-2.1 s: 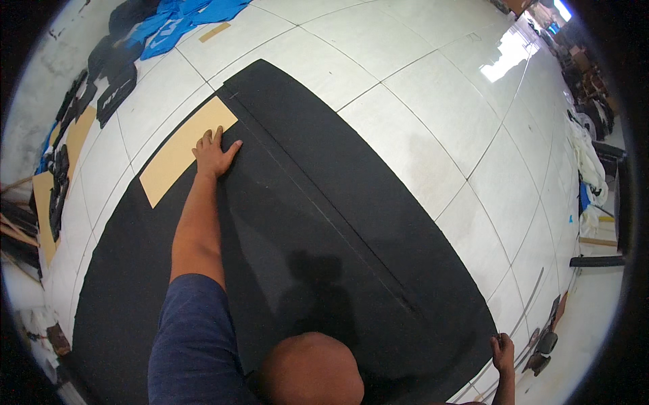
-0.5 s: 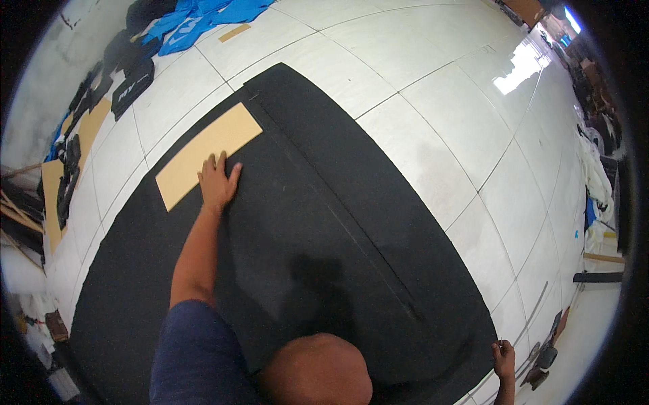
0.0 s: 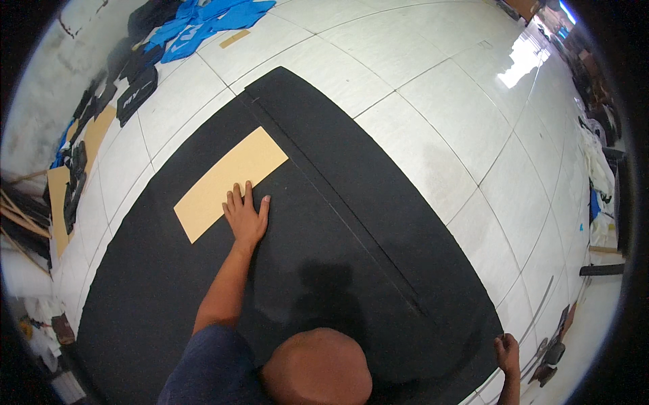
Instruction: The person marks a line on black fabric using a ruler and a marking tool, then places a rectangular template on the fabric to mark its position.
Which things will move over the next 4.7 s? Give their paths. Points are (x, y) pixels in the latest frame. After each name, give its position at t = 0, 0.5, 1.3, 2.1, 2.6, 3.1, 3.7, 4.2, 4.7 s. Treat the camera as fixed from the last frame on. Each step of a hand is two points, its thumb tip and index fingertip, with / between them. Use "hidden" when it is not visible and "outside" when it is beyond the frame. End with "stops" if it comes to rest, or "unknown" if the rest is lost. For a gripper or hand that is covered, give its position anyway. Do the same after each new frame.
rectangular tan cardboard template: (228, 182) (234, 180) (261, 222) (253, 222) (256, 222) (266, 253) (291, 270) (291, 275) (320, 307)
small thin marking tool: (503, 338) (505, 342) (500, 341) (377, 259) hidden hidden hidden hidden (318, 310)
left hand: (266, 199)/(247, 183) (269, 196)/(250, 180) (296, 246)/(279, 224) (171, 275)/(159, 277) (180, 279)/(164, 281) unknown
right hand: (497, 340)/(500, 343) (499, 345)/(500, 346) (493, 344)/(496, 348) (372, 267)/(384, 270) (250, 246)/(267, 225) (249, 271)/(272, 259) (275, 272)/(307, 266) (271, 274)/(305, 271) (301, 305)/(333, 305)

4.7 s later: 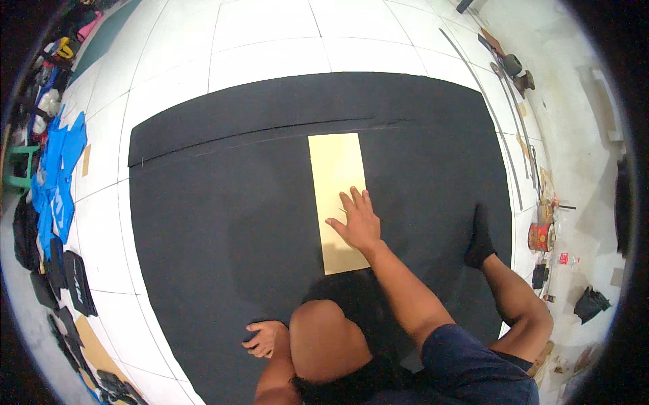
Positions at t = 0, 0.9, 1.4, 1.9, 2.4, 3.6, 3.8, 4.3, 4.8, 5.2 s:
rectangular tan cardboard template: (340, 202) (338, 200) (392, 199) (389, 191) (413, 205) (452, 191) (451, 185) (451, 183) (475, 183) (475, 179)
small thin marking tool: (343, 210) hidden hidden hidden hidden (443, 190) (441, 182) (439, 180) (467, 181) (466, 178)
right hand: (331, 221)/(345, 194) (327, 220)/(342, 193) (373, 203)/(387, 187) (369, 194)/(383, 179) (394, 204)/(409, 191) (436, 189)/(445, 178) (436, 182)/(444, 171) (434, 181)/(442, 170) (463, 177)/(469, 174) (462, 174)/(469, 170)

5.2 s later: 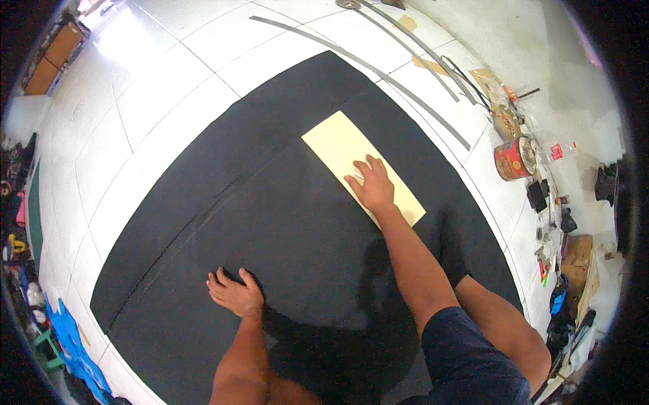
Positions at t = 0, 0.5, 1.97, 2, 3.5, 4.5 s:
rectangular tan cardboard template: (364, 176) (368, 176) (322, 230) (308, 242) (178, 340) (147, 370)
small thin marking tool: (357, 177) hidden hidden hidden outside hidden
left hand: (240, 271)/(217, 269) (239, 271)/(216, 270) (248, 263)/(224, 263) (247, 264)/(222, 263) (174, 351)/(165, 348) (171, 380)/(161, 372)
right hand: (347, 178)/(356, 163) (351, 179)/(361, 158) (301, 240)/(314, 212) (292, 251)/(304, 222) outside (187, 360)/(144, 334)

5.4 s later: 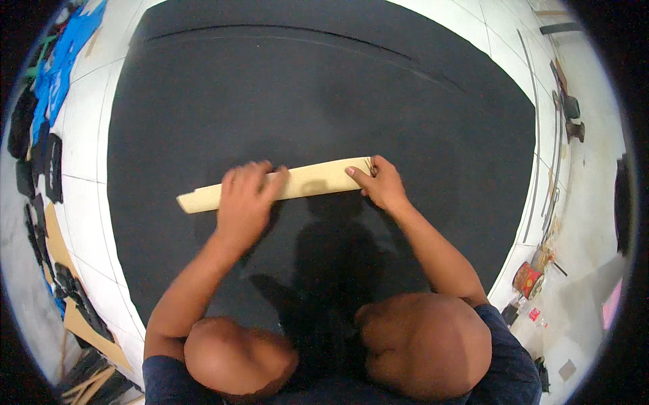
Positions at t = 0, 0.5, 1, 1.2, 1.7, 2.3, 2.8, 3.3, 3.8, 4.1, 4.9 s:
rectangular tan cardboard template: (279, 184) (281, 189) (280, 190) (280, 191) (282, 191) (281, 191) (280, 192) (279, 192) (279, 191) (278, 190) (294, 214)
small thin marking tool: (369, 167) (360, 188) (351, 210) (349, 209) (350, 212) (352, 209) (340, 206) (314, 211) (320, 208) (321, 207) hidden
left hand: (270, 193)/(279, 170) (293, 224)/(294, 198) (290, 222)/(291, 192) (291, 220)/(291, 192) (292, 216)/(295, 191) (286, 212)/(295, 191) (291, 212)/(298, 190) (264, 215)/(256, 189) (264, 216)/(252, 188) (266, 215)/(254, 188) (261, 242)/(255, 220)
right hand: (349, 172)/(363, 173) (349, 202)/(354, 179) (346, 210)/(350, 184) (347, 210)/(351, 186) (347, 211)/(353, 186) (350, 210)/(353, 185) (338, 209)/(338, 183) (315, 214)/(312, 184) (318, 214)/(314, 183) (321, 213)/(315, 182) (375, 239)/(379, 215)

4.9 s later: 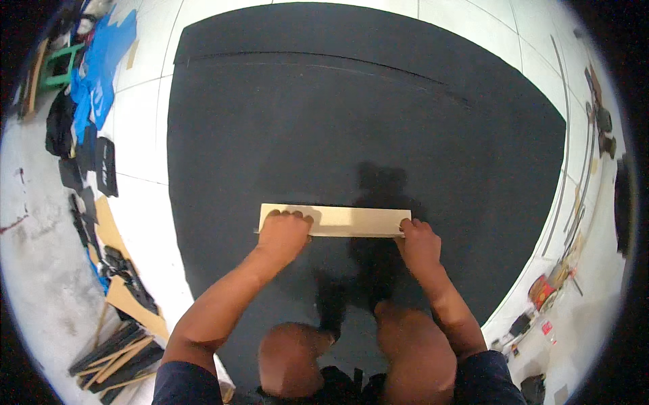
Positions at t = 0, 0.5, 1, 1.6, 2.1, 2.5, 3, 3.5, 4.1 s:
rectangular tan cardboard template: (336, 221) (393, 315) (207, 361) (56, 227) (52, 193) (84, 131) (186, 127) (200, 134) (202, 133)
left hand: (308, 242)/(304, 225) (303, 325)/(314, 312) (97, 298)/(112, 272) (26, 172)/(41, 143) (40, 119)/(53, 97) (84, 68)/(103, 50) (190, 68)/(200, 62) (196, 77)/(215, 76) (194, 79)/(213, 78)
right hand: (399, 245)/(404, 225) (459, 315)/(480, 296) outside (100, 312)/(129, 312) (72, 260)/(85, 261) (89, 194)/(101, 202) (184, 184)/(193, 192) (197, 189)/(207, 199) (197, 192)/(208, 203)

